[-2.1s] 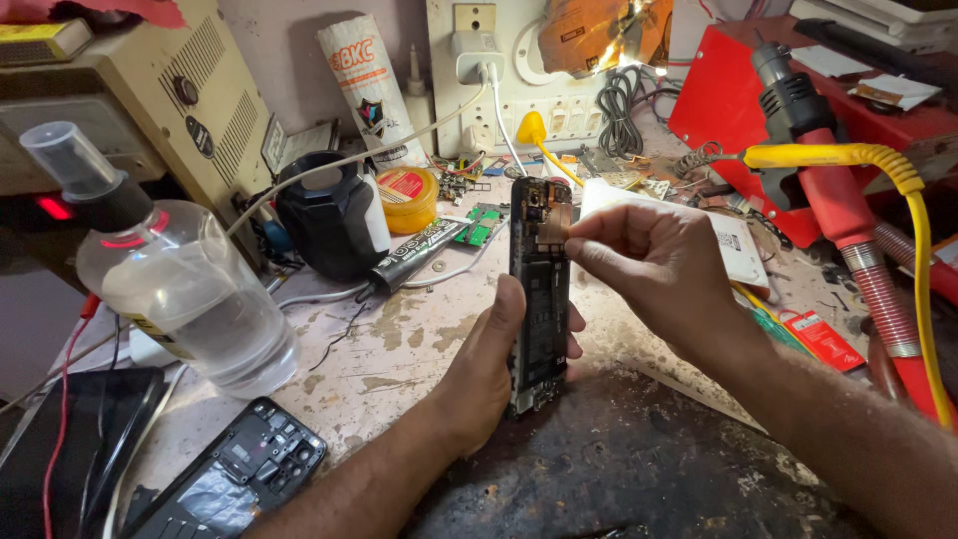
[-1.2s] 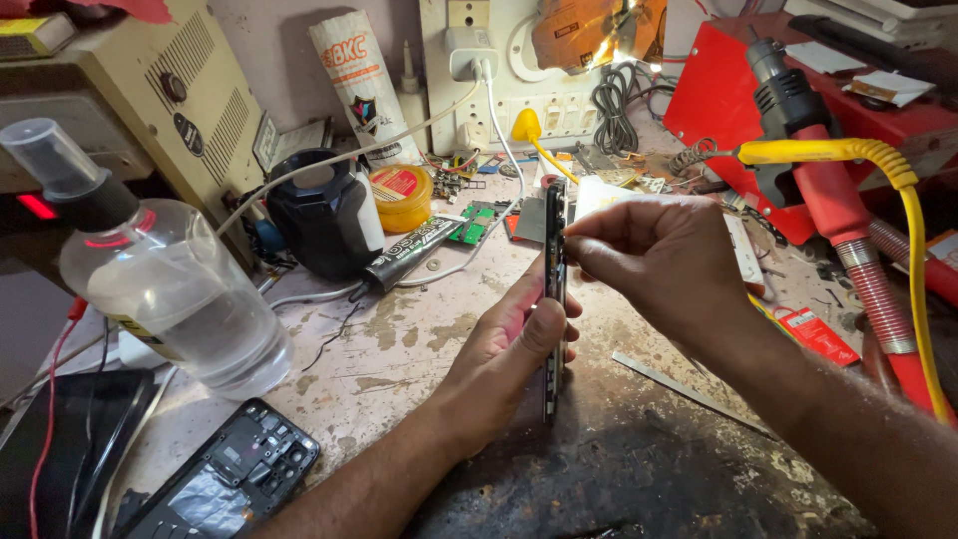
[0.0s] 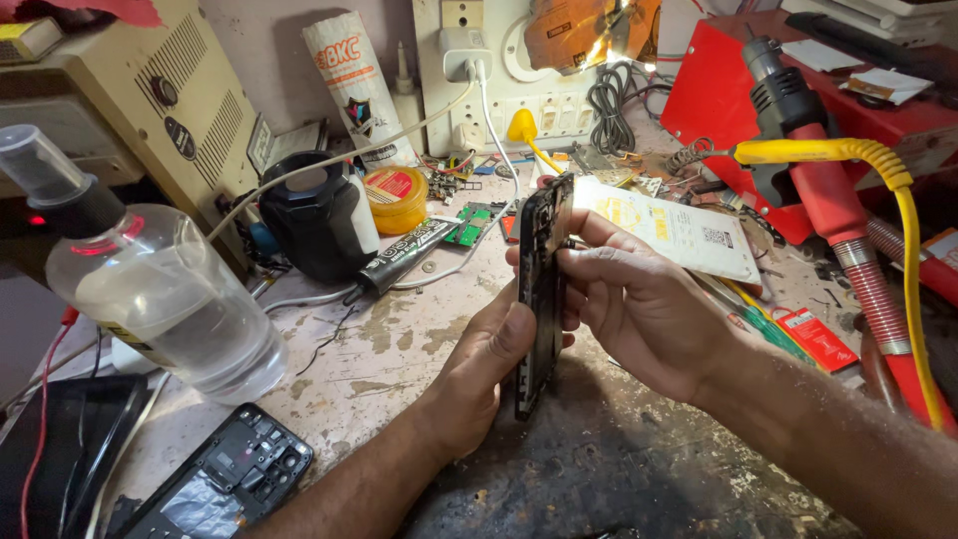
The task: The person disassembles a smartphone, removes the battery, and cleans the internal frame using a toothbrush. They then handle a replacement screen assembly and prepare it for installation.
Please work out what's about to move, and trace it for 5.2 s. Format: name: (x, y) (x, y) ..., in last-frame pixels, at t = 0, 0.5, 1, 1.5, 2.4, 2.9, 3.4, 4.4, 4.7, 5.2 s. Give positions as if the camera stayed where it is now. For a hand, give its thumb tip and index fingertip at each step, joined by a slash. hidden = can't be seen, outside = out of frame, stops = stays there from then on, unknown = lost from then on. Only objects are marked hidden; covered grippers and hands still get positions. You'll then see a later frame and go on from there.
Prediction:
opened smartphone frame: (542, 292) (584, 272) (468, 267) (457, 273) (426, 276) (457, 286) (471, 293) (470, 296) (473, 292) (443, 286)
black flex ribbon cable: hidden hidden hidden (508, 283) (463, 270) (485, 277) (500, 276) (488, 268) (523, 272) hidden
left hand: (514, 309)/(575, 290) (557, 344)/(572, 249) (399, 246)/(508, 250) (388, 248)/(495, 248) (336, 249)/(458, 244) (397, 248)/(505, 274) (431, 263)/(508, 273) (416, 249)/(515, 270) (410, 252)/(510, 268) (390, 270)/(475, 259)
right hand: (570, 248)/(544, 227) (598, 274)/(569, 241) (587, 247)/(550, 261) (535, 295)/(530, 270) (512, 369)/(510, 322) (504, 411)/(503, 371) (507, 421)/(514, 390) (515, 351)/(523, 339) (560, 322)/(543, 296) (521, 339)/(533, 337)

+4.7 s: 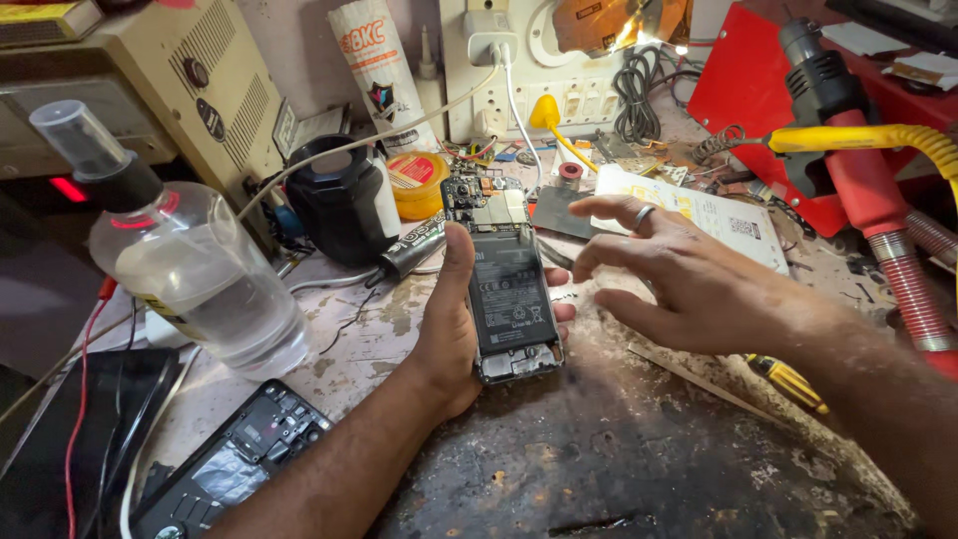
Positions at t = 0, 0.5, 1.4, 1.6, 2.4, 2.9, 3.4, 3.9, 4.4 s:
opened smartphone frame: (503, 274) (473, 267) (478, 267) (477, 268) (478, 263) (480, 263) (472, 263) (481, 268) (481, 273)
black flex ribbon cable: (554, 255) hidden hidden hidden hidden hidden hidden hidden (582, 290)
metal tweezers: (667, 315) (667, 315) (667, 315) (667, 315) (667, 315) (667, 315) (676, 319) (682, 322) (687, 324)
left hand: (443, 232)/(540, 252) (423, 248)/(505, 241) (451, 263)/(508, 257) (450, 268)/(506, 254) (469, 271)/(505, 249) (475, 272)/(505, 251) (407, 245)/(514, 246) (412, 234)/(517, 253) (415, 236)/(511, 248)
right hand: (589, 306)/(573, 280) (549, 323)/(560, 321) (541, 316)/(567, 314) (547, 323)/(561, 306) (541, 319)/(553, 300) (540, 319)/(547, 290) (545, 319)/(554, 303) (579, 308)/(563, 290) (647, 299)/(648, 274)

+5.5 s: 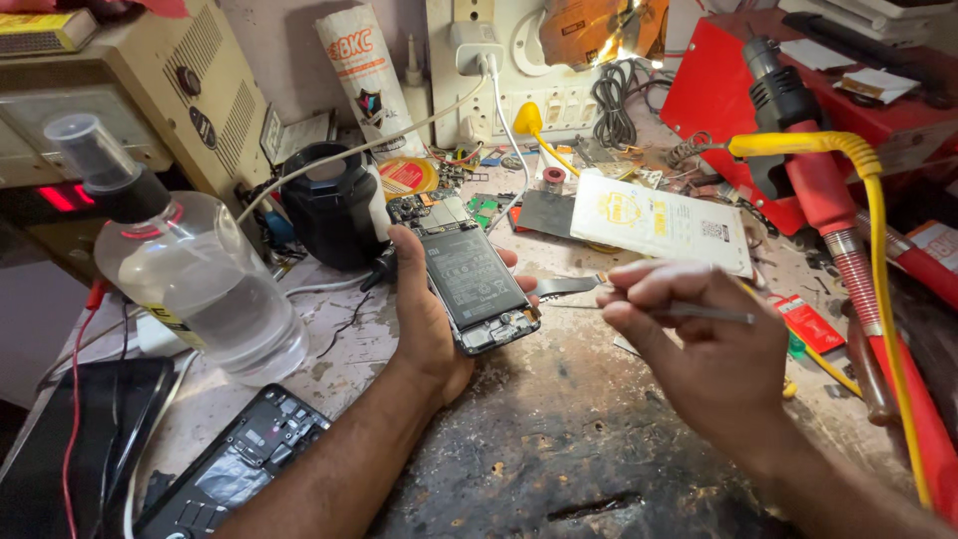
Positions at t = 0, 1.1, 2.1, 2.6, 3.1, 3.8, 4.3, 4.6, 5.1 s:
opened smartphone frame: (464, 271) (476, 277) (479, 256) (518, 255) (522, 246) (518, 256) (492, 253) (484, 250) (470, 246)
black flex ribbon cable: (566, 284) (569, 290) (569, 292) (581, 275) hidden hidden (614, 336) (609, 335) (569, 364)
metal tweezers: (674, 310) (619, 363) (642, 319) (625, 315) (661, 303) (665, 306) (730, 308) (756, 260) (717, 313)
left hand: (388, 234)/(489, 243) (388, 237)/(504, 243) (421, 226)/(499, 225) (495, 262)/(512, 216) (506, 270)/(509, 215) (504, 279)/(502, 220) (475, 262)/(487, 217) (459, 251)/(490, 216) (430, 234)/(473, 217)
right hand: (615, 313)/(634, 294) (584, 364)/(596, 351) (615, 297)/(594, 298) (566, 378)/(554, 311) (590, 372)/(590, 279) (592, 380)/(588, 285) (724, 253)/(664, 274) (758, 243)/(706, 242) (638, 321)/(656, 283)

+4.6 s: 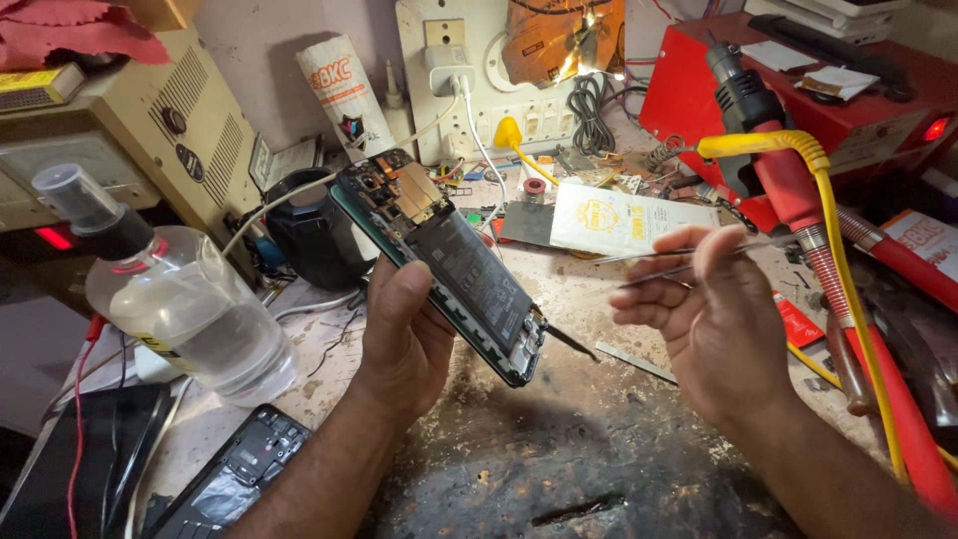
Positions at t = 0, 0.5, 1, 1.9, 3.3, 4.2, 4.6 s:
opened smartphone frame: (443, 266) (430, 264) (432, 263) (452, 263) (645, 185) (733, 154) (749, 166)
replacement screen with green backing: hidden hidden hidden hidden (438, 279) (543, 287) (611, 213)
black flex ribbon cable: (569, 341) (533, 371) (558, 342) (563, 361) hidden (620, 262) (621, 285)
metal tweezers: (696, 260) (659, 315) (666, 336) (689, 335) hidden hidden hidden
left hand: (415, 270)/(451, 233) (388, 255)/(433, 235) (387, 254)/(427, 234) (422, 259)/(438, 228) (391, 241)/(455, 242) (524, 272)/(524, 244) (601, 210)/(580, 181)
right hand: (708, 242)/(662, 245) (599, 325)/(612, 288) (590, 333)/(597, 305) (601, 316)/(605, 284) (702, 248)/(631, 215) (853, 235)/(695, 204) (891, 257)/(735, 221)

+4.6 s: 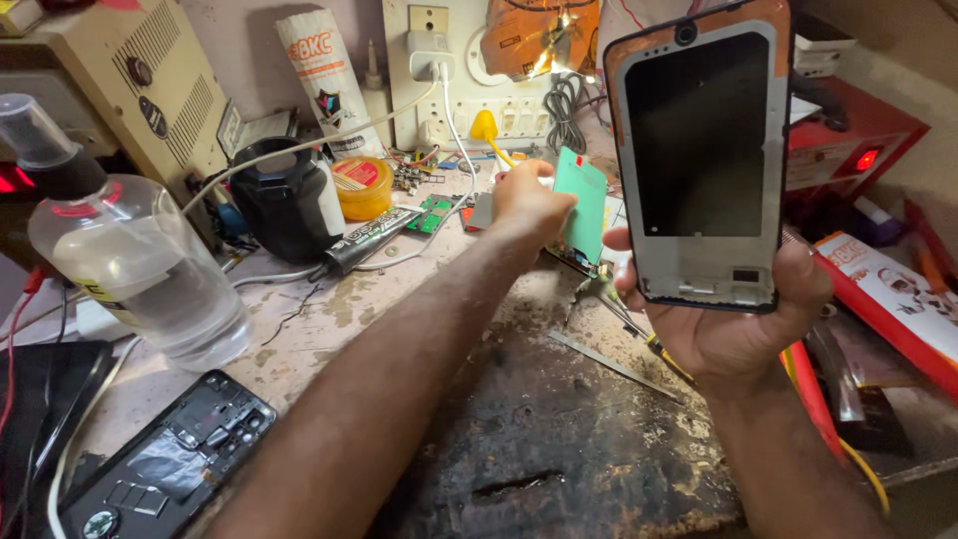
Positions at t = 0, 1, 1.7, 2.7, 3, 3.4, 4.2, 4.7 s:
opened smartphone frame: (699, 162) (486, 277) (428, 230) (448, 326) (450, 333) stops
replacement screen with green backing: (578, 207) (542, 230) stops
black flex ribbon cable: (573, 264) hidden (441, 371) (421, 428) stops
metal tweezers: hidden (643, 286) (516, 404) (635, 395) (637, 404) (614, 336) (585, 340) (590, 337)
left hand: (568, 202)/(552, 174) (465, 237)/(459, 216) (386, 218)/(370, 189) (441, 319)/(385, 266) (444, 327)/(384, 268) (442, 325)/(401, 270) stops
right hand: (813, 252)/(684, 214) (593, 251)/(552, 267) (463, 414)/(473, 391) (570, 378)/(562, 342) (572, 392)/(567, 353) (566, 364)/(584, 331) (550, 377)/(565, 333) (554, 377)/(563, 335)

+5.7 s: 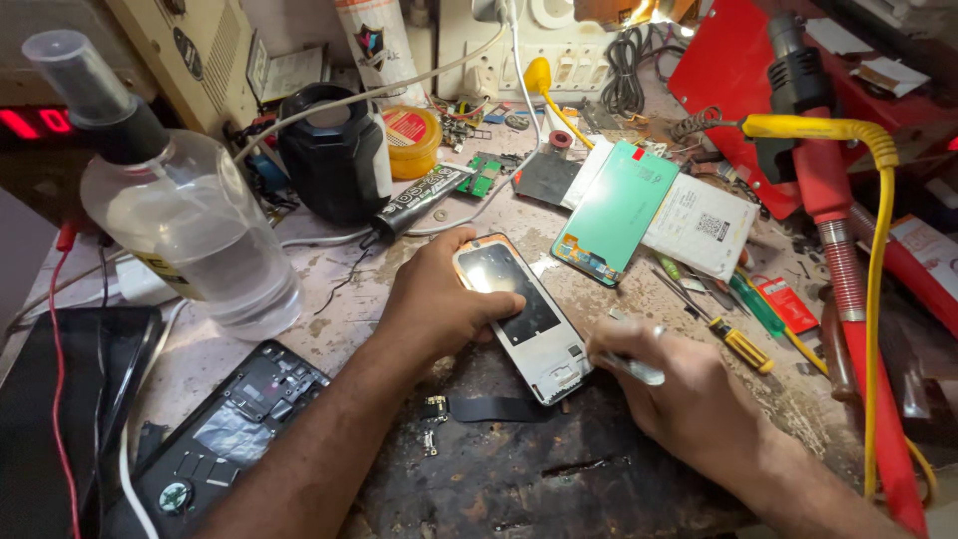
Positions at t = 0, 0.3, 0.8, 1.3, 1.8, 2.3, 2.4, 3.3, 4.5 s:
metal tweezers: (626, 364) hidden hidden hidden hidden (550, 269) (546, 258) (520, 187) (543, 184)
right hand: (619, 375)/(602, 342) (593, 343)/(558, 316) (610, 366)/(573, 336) (548, 304)/(532, 273) (540, 293)/(523, 264) (543, 290)/(535, 263) (539, 286)/(532, 260) (505, 222)/(508, 198) (501, 222)/(516, 196)

